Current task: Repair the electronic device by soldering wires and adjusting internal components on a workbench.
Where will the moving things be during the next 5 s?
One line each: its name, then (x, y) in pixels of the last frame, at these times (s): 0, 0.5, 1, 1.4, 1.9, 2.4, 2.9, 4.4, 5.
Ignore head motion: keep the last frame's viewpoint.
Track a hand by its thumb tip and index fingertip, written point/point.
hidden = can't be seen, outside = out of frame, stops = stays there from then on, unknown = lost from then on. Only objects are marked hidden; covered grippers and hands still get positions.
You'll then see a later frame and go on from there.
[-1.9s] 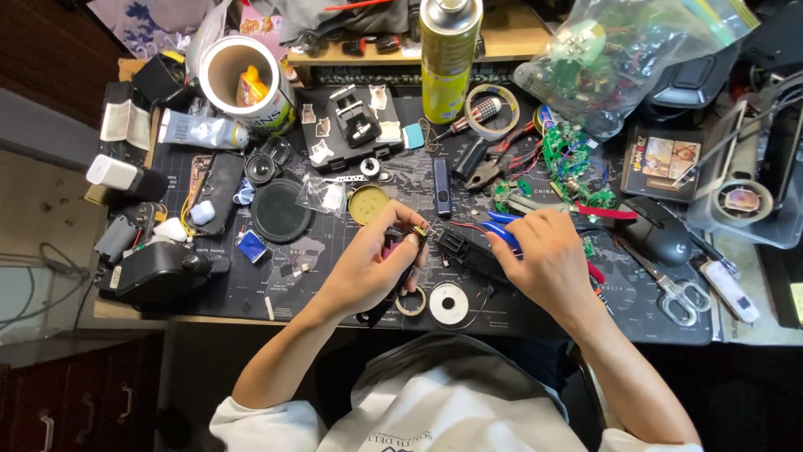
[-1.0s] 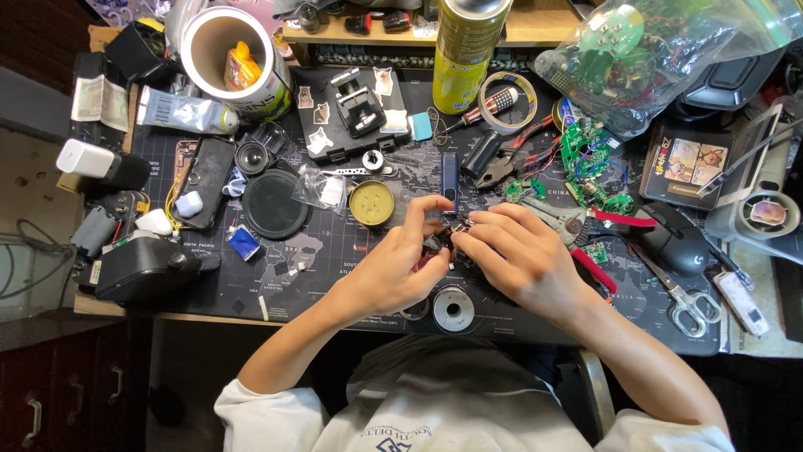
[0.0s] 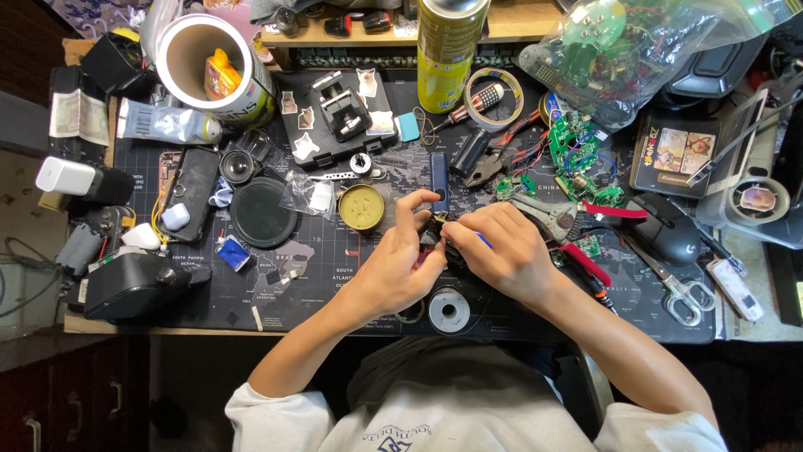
black device with pink battery: (429, 236) (430, 234) (433, 235) (433, 234) (418, 226) (404, 231) (403, 234) (417, 214) (384, 266)
left hand: (437, 253)/(438, 203) (438, 249)/(439, 201) (439, 252)/(439, 202) (438, 251)/(440, 201) (427, 233)/(421, 201) (409, 228)/(412, 202) (415, 227)/(409, 213) (412, 219)/(415, 189) (500, 304)/(487, 297)
right hand: (452, 228)/(449, 229) (464, 223)/(461, 234) (450, 230)/(448, 227) (460, 220)/(456, 234) (535, 234)/(526, 236) (559, 449)/outside (575, 362)/(554, 357) (549, 279)/(551, 292) (763, 322)/(756, 324)

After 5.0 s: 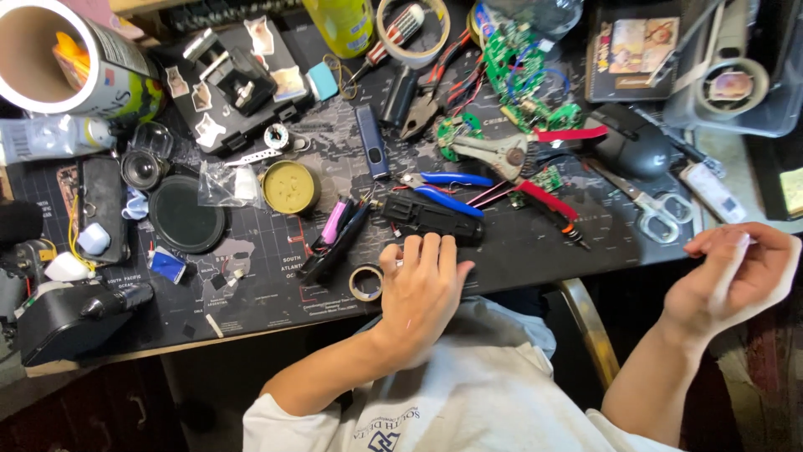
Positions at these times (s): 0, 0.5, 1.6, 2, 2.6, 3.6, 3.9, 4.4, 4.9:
black soldering iron: hidden hidden outside outside (572, 257) (521, 227) (506, 228) (445, 266) (427, 236)
pink tweezers: (491, 195) (491, 195) hidden hidden hidden (464, 253) (441, 248) stops
left hand: (464, 262)/(446, 259) (441, 263)/(447, 263) (464, 210)/(460, 184) (447, 199)/(458, 185) (460, 174)/(472, 176) (445, 274)/(442, 268) (441, 296)/(446, 292) (389, 334)/(390, 333) (363, 293)/(368, 294)
right hand: (742, 230)/(734, 233) (793, 230)/outside outside outside (557, 234)/(545, 214) (483, 256)/(509, 231) (471, 271)/(498, 243) (432, 307)/(452, 286) (395, 275)/(419, 249)

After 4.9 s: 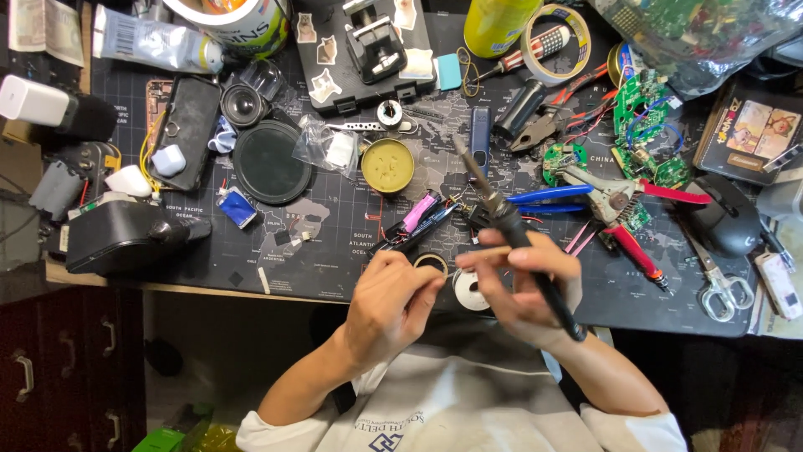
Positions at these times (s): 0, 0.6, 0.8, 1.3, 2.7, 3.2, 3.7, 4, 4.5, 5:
black device with pink battery: (417, 223) (417, 223) (417, 223) (433, 203) (430, 205) (432, 211) (426, 223) (426, 223) (430, 214) (434, 208)
black soldering iron: (517, 236) (513, 222) (541, 220) (558, 244) (472, 193) (566, 230) (498, 234) (494, 232) (564, 231) (551, 231)
left hand: (440, 276)/(442, 277) (432, 252)/(432, 252) (423, 238)/(421, 240) (430, 231)/(427, 234) (426, 228)/(422, 229) (425, 225)/(420, 226) (436, 259)/(432, 261) (432, 278)/(427, 273) (434, 227)/(428, 231) (440, 217)/(432, 221)
right hand: (469, 267)/(507, 247) (463, 237)/(489, 232) (539, 233)/(531, 228) (560, 254)/(556, 247) (465, 214)/(460, 213) (576, 244)/(581, 226) (479, 262)/(482, 260) (460, 244)/(470, 254) (582, 232)/(568, 222) (557, 222)/(545, 225)

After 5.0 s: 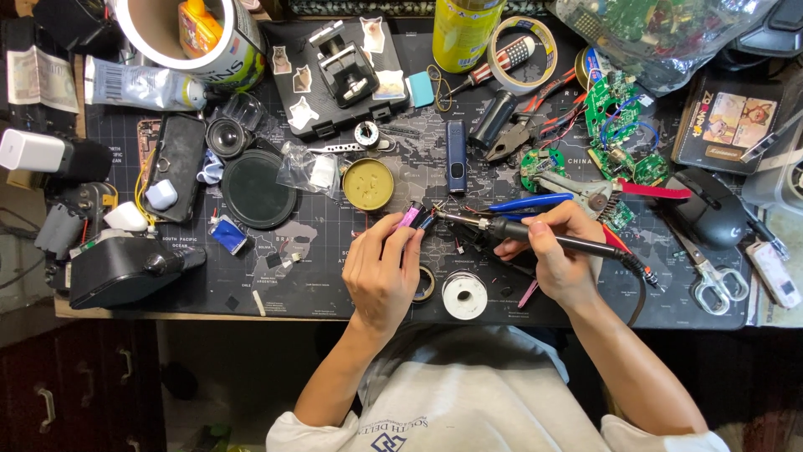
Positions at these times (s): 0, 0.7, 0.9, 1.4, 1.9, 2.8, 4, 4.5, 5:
black soldering iron: (529, 235) (526, 234) (525, 234) (525, 235) (526, 236) (525, 237) (521, 234) (552, 223) (544, 224)
left hand: (419, 228)/(412, 233) (419, 228)/(413, 231) (420, 227)/(414, 230) (419, 228)/(413, 231) (419, 229)/(413, 232) (418, 228)/(413, 233) (418, 226)/(412, 230) (437, 295)/(418, 278) (414, 201)/(412, 203)
right hand: (533, 225)/(525, 229) (525, 227)/(524, 227) (525, 227)/(524, 227) (527, 228)/(526, 227) (525, 228)/(524, 227) (525, 229)/(523, 229) (523, 227)/(522, 226) (564, 225)/(558, 215) (548, 226)/(545, 213)

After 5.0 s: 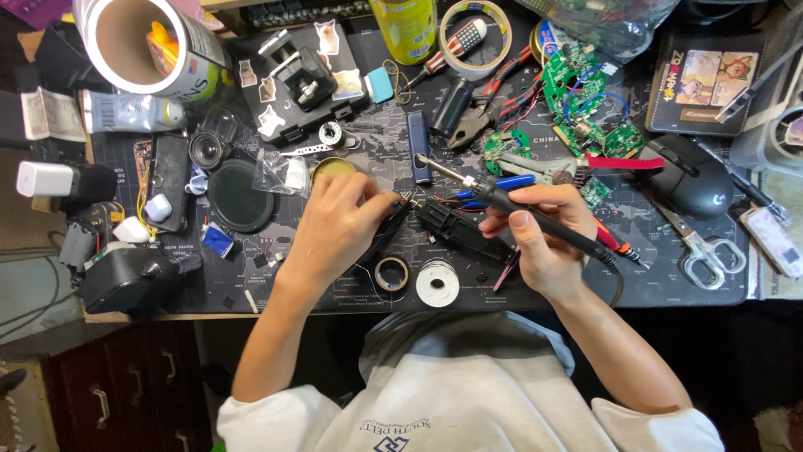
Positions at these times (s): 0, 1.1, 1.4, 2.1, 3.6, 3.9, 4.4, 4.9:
black device with pink battery: (390, 226) (391, 222) (388, 222) (386, 236) (384, 259) (380, 269) (378, 272) (386, 272)
black soldering iron: (514, 208) (516, 217) (505, 217) (416, 200) (416, 226) (413, 237) (416, 239) (421, 235)
left hand: (390, 197)/(388, 199) (387, 212)/(366, 188) (381, 220)/(371, 186) (382, 240)/(378, 213) (402, 268)/(393, 240) (401, 270)/(394, 255) (397, 264)/(396, 262) (400, 261)/(398, 261)
right hand: (517, 210)/(516, 197) (513, 220)/(512, 203) (505, 228)/(499, 216) (424, 221)/(403, 219) (405, 255)/(399, 250) (412, 269)/(403, 268) (403, 272)/(405, 270) (411, 265)/(408, 265)

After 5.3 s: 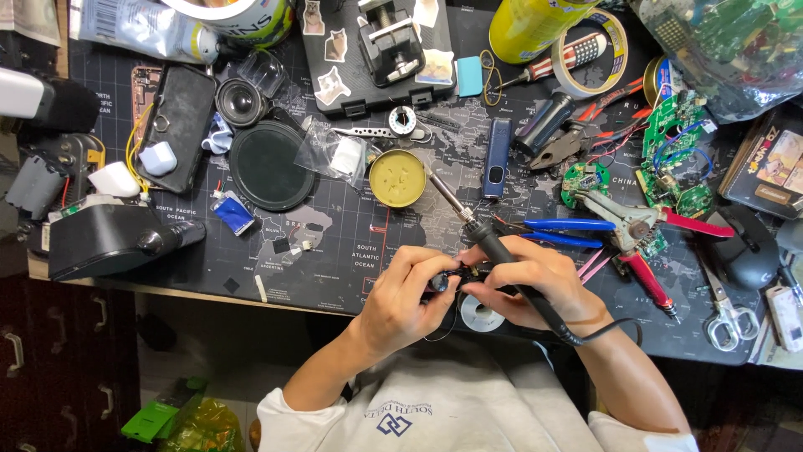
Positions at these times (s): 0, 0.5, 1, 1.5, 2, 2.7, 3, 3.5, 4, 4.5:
left hand: (457, 271)/(454, 263) (462, 280)/(446, 267) (462, 290)/(452, 268) (457, 290)/(452, 270) (459, 292)/(456, 272) (457, 290)/(456, 273) (455, 287)/(456, 271) stops

